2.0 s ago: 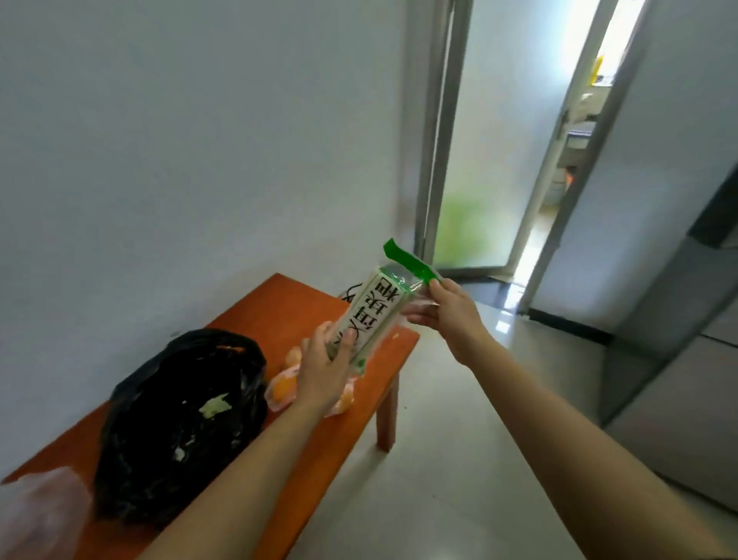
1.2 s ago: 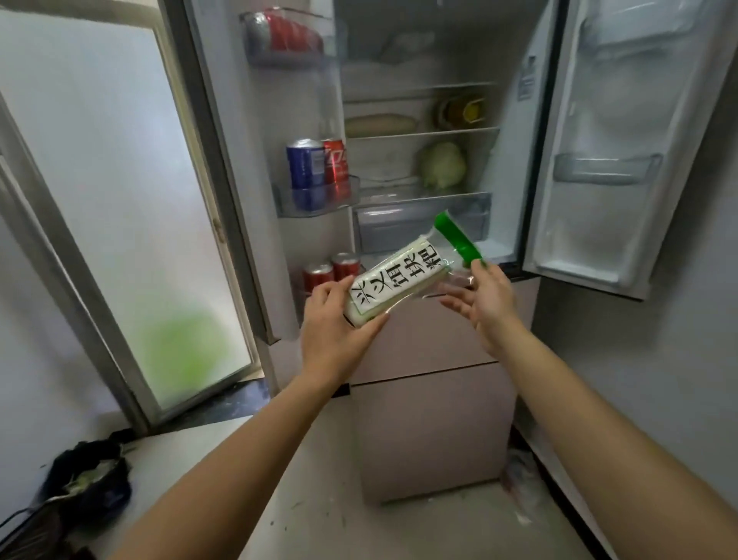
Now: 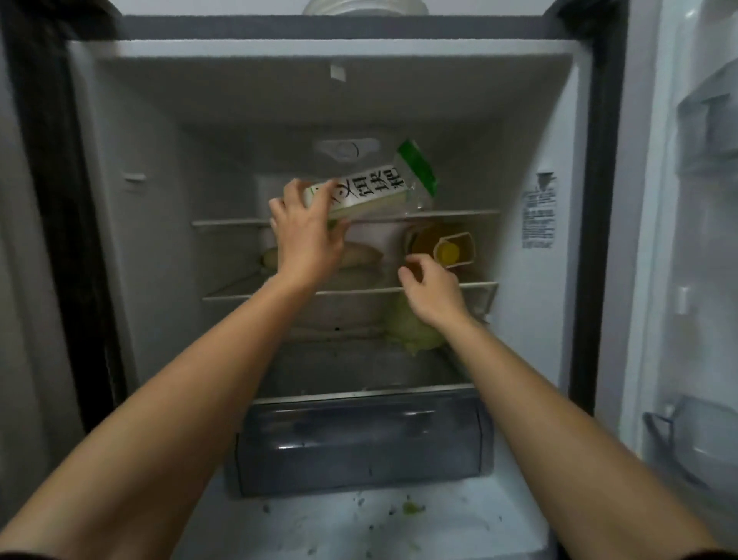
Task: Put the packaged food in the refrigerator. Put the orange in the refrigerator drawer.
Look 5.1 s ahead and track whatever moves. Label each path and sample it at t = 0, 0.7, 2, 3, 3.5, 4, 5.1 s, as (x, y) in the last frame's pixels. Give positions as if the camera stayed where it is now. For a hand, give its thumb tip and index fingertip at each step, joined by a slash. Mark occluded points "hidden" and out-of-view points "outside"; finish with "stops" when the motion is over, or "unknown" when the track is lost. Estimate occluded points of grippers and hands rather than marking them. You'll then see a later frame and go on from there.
white and green food package: (367, 188) (350, 204) (327, 215) stops
left hand: (342, 219)/(331, 183) (331, 188)/(321, 192) outside unknown
right hand: (402, 267)/(406, 259) (381, 314)/(391, 284) outside unknown

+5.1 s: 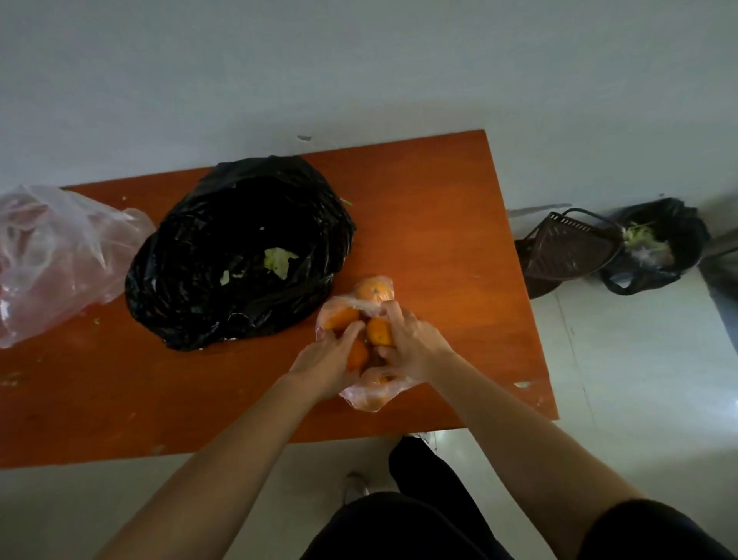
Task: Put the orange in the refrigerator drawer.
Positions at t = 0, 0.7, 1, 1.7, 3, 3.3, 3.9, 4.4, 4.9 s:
orange: (357, 353) (349, 340) (309, 310) hidden hidden hidden hidden hidden hidden
orange: (379, 331) (376, 328) (382, 302) hidden hidden hidden hidden hidden hidden
left hand: (363, 371)/(360, 322) (358, 367)/(344, 313) (326, 342)/(305, 287) unknown
right hand: (380, 347)/(383, 310) (375, 346)/(362, 306) (373, 318)/(385, 281) unknown

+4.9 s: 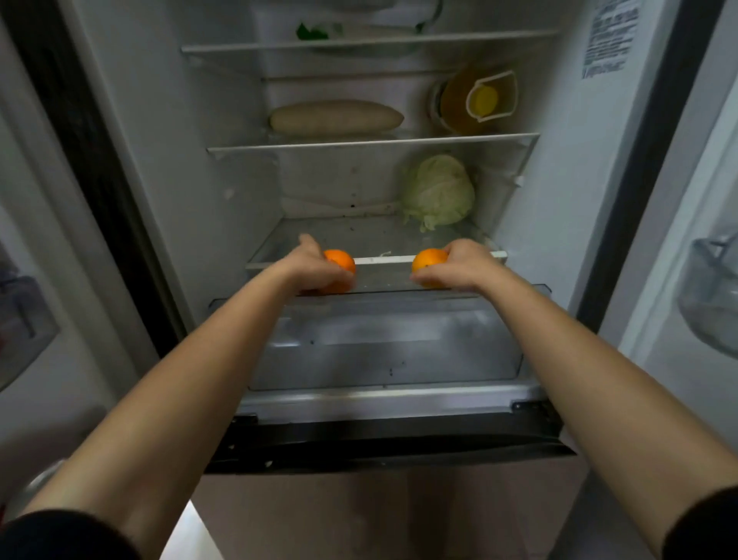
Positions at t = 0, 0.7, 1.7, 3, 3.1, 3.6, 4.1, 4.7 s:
orange: (336, 269) (350, 348) stops
orange: (431, 267) (410, 346) stops
left hand: (355, 281)/(315, 251) (361, 321)/(352, 327) (279, 452)/(262, 404) unknown
right hand: (410, 279)/(437, 275) (410, 321)/(418, 323) (401, 409)/(424, 353) unknown

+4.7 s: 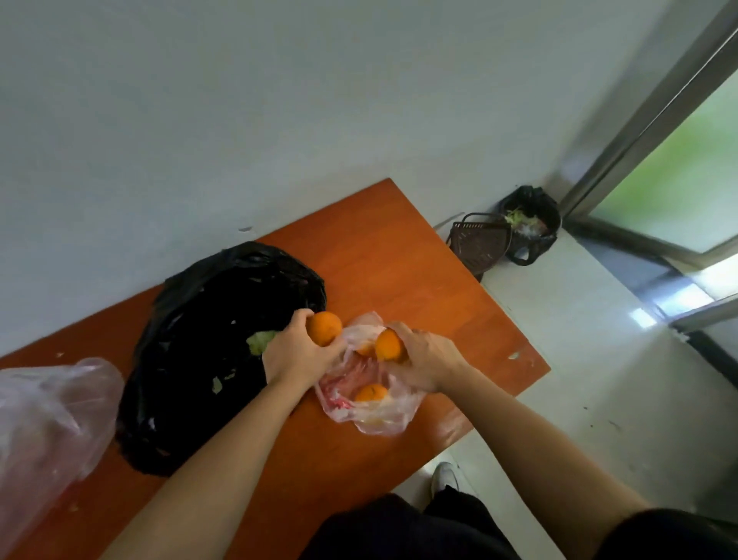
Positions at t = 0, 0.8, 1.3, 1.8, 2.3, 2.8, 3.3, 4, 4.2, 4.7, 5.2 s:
orange: (324, 328) outside hidden hidden hidden hidden hidden hidden hidden hidden hidden
orange: (390, 345) outside hidden hidden hidden hidden hidden hidden hidden hidden hidden
left hand: (345, 333)/(314, 314) outside unknown
right hand: (380, 362)/(389, 321) outside unknown

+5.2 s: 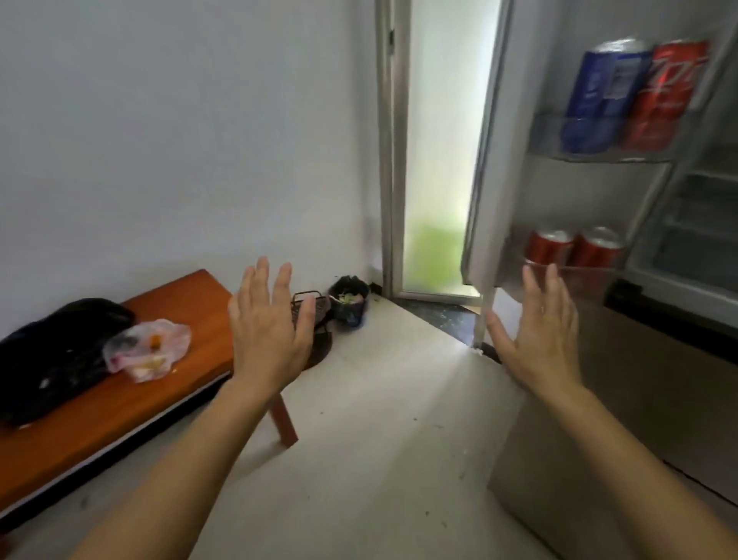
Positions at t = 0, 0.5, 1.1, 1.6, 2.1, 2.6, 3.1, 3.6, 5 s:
orange: hidden hidden (108, 323) (143, 361) (153, 375) (141, 356) (143, 359) (53, 259) (521, 255)
orange: hidden hidden (151, 342) (151, 342) (149, 340) (154, 337) (164, 340) (120, 259) outside
small translucent plastic bag: (148, 349) (148, 349) (148, 349) (136, 348) (143, 355) (134, 343) (141, 344) (121, 310) hidden
left hand: (305, 296)/(284, 267) (18, 321)/outside (82, 300)/(83, 299) (129, 349)/(134, 354) (151, 364)/(138, 365) (122, 342)/(130, 349) (150, 347)/(133, 352) (71, 258)/(41, 251) (537, 307)/(516, 209)
right hand: (491, 310)/(531, 267) (200, 277)/(221, 235) (148, 274)/(140, 273) (159, 332)/(142, 337) (144, 347)/(151, 331) (144, 343)/(158, 331) (162, 346)/(165, 332) (115, 269)/(125, 248) outside

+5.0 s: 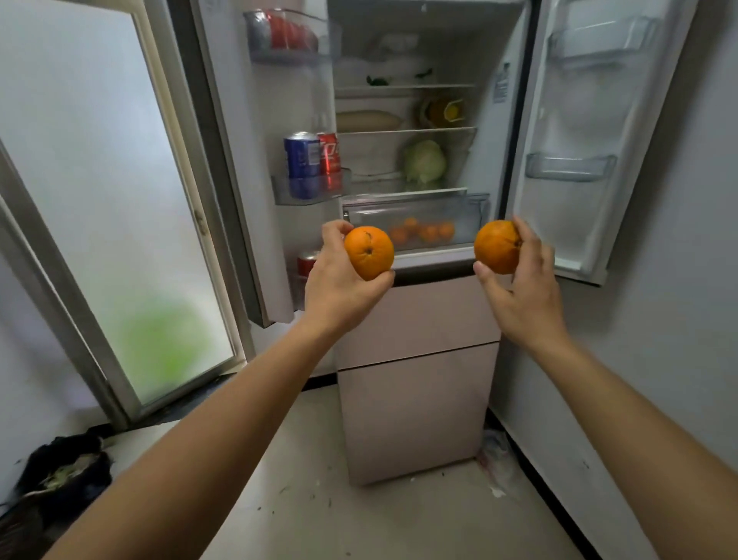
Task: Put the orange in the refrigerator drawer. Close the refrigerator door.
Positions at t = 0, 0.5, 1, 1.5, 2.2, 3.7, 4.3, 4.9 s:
orange: (368, 252) (401, 197) (395, 179) (385, 200) (389, 217) stops
orange: (499, 246) (469, 206) (445, 171) (406, 215) stops
clear refrigerator drawer: (417, 225) (417, 225) (417, 225) (417, 225) (417, 225) (404, 214) (394, 217) (394, 217)
left hand: (396, 270)/(355, 228) (418, 203)/(392, 181) (406, 184)/(386, 175) (391, 203)/(383, 203) (388, 187)/(380, 201) (392, 222)/(385, 194) (451, 209)/(443, 195) (578, 188)/(570, 157)
right hand: (478, 263)/(517, 215) (457, 214)/(477, 182) (438, 172)/(452, 153) (408, 200)/(409, 204) (410, 186)/(418, 202) (427, 220)/(432, 190) (493, 216)/(499, 200) (644, 199)/(661, 190)

